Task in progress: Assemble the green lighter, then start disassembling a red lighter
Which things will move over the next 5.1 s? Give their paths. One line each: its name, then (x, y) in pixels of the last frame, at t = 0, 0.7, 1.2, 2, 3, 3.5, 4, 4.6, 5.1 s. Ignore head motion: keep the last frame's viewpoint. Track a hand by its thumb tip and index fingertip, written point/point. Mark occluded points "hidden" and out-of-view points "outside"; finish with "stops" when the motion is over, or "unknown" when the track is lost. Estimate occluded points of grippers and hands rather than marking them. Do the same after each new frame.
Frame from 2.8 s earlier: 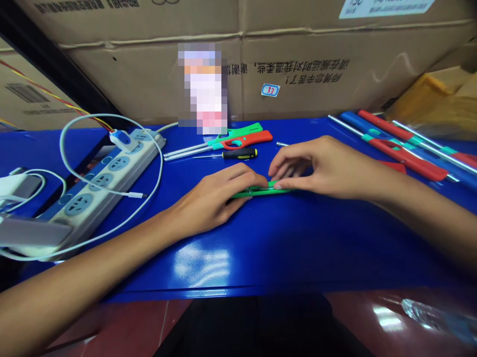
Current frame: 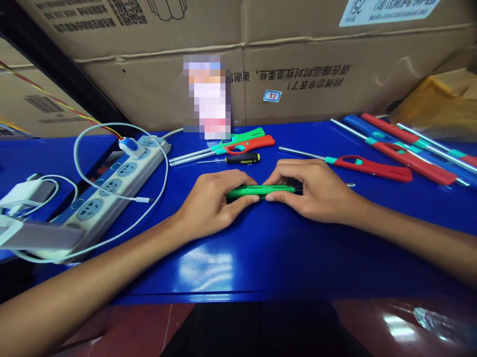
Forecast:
green utility lighter: (270, 189) (274, 192) (275, 187) (264, 190) (264, 191) (261, 194) (266, 192) stops
left hand: (258, 198)/(259, 193) (258, 200)/(266, 192) (262, 197)/(262, 189) (259, 193)/(243, 202) (257, 203)/(259, 188) (258, 207)/(258, 193) (259, 205)/(265, 191) stops
right hand: (267, 197)/(268, 193) (269, 200)/(276, 195) (271, 195)/(280, 192) (271, 207)/(260, 185) (270, 206)/(258, 185) (268, 209)/(254, 184) (275, 201)/(257, 180) (304, 196)/(291, 186) (304, 185)/(301, 185)

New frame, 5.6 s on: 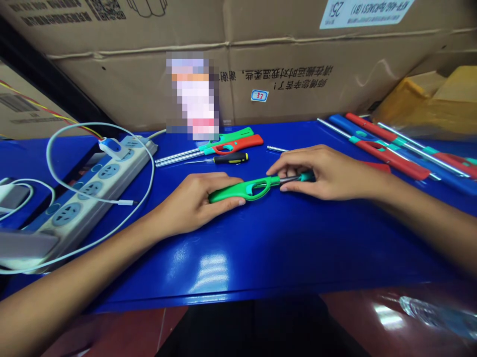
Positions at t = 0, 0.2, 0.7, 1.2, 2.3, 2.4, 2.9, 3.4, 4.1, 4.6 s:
left hand: (246, 202)/(252, 190) (246, 204)/(252, 191) (245, 206)/(252, 190) (243, 205)/(248, 186) (242, 206)/(250, 189) (242, 206)/(250, 190) (241, 205)/(249, 187) (243, 207)/(252, 187) (242, 204)/(252, 181) (240, 203)/(254, 180)
right hand: (282, 188)/(273, 183) (280, 190)/(269, 185) (276, 189)/(265, 187) (273, 186)/(260, 188) (266, 188)/(260, 188) (265, 189)/(263, 189) (262, 186)/(260, 188) (273, 188)/(255, 184) (275, 184)/(259, 183) (270, 186)/(266, 182)

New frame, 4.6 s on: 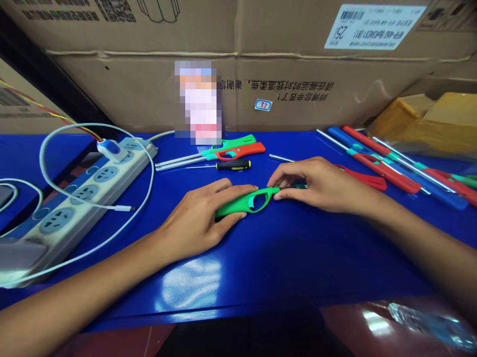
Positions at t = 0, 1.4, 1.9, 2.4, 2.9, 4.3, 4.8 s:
green utility lighter: (256, 200) (255, 199) (256, 189) (257, 190) (259, 192) (256, 203) (256, 204)
left hand: (243, 212)/(258, 189) (252, 209)/(250, 199) (244, 195)/(246, 192) (247, 199)/(247, 190) (251, 204)/(250, 191) (255, 217)/(256, 197) (255, 219)/(258, 202)
right hand: (275, 196)/(270, 192) (277, 194)/(272, 192) (273, 188)/(273, 195) (268, 187)/(285, 196) (272, 189)/(292, 194) (276, 202)/(275, 196) (270, 201)/(271, 201)

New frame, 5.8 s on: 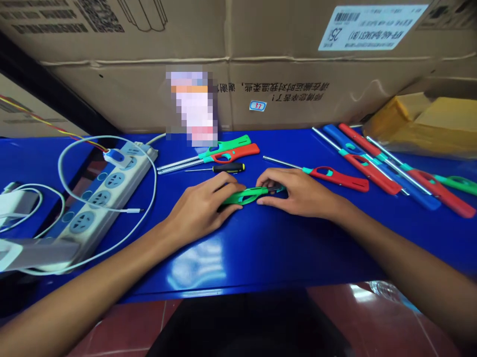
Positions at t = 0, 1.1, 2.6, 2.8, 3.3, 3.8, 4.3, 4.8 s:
right hand: (259, 201)/(258, 193) (256, 198)/(250, 197) (248, 199)/(245, 192) (250, 198)/(245, 192) (258, 196)/(249, 191) (259, 194)/(248, 187) (260, 196)/(252, 190) (255, 193)/(250, 186)

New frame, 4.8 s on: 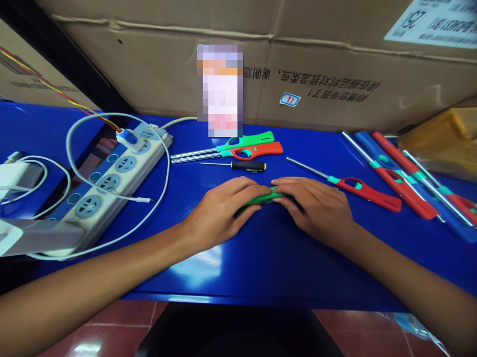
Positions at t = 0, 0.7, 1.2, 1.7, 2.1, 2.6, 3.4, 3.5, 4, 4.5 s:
left hand: (260, 207)/(273, 194) (259, 207)/(270, 198) (258, 206)/(270, 200) (259, 206)/(269, 200) (259, 205)/(268, 200) (262, 208)/(274, 200) (260, 204)/(270, 199) (260, 204)/(269, 199) (254, 202)/(263, 195) (264, 199)/(266, 194)
right hand: (277, 197)/(273, 189) (276, 198)/(280, 187) (271, 207)/(272, 196) (271, 206)/(270, 197) (270, 203)/(271, 199) (272, 203)/(274, 199) (270, 204)/(272, 200) (271, 206)/(272, 200) (285, 201)/(282, 195) (284, 194)/(282, 193)

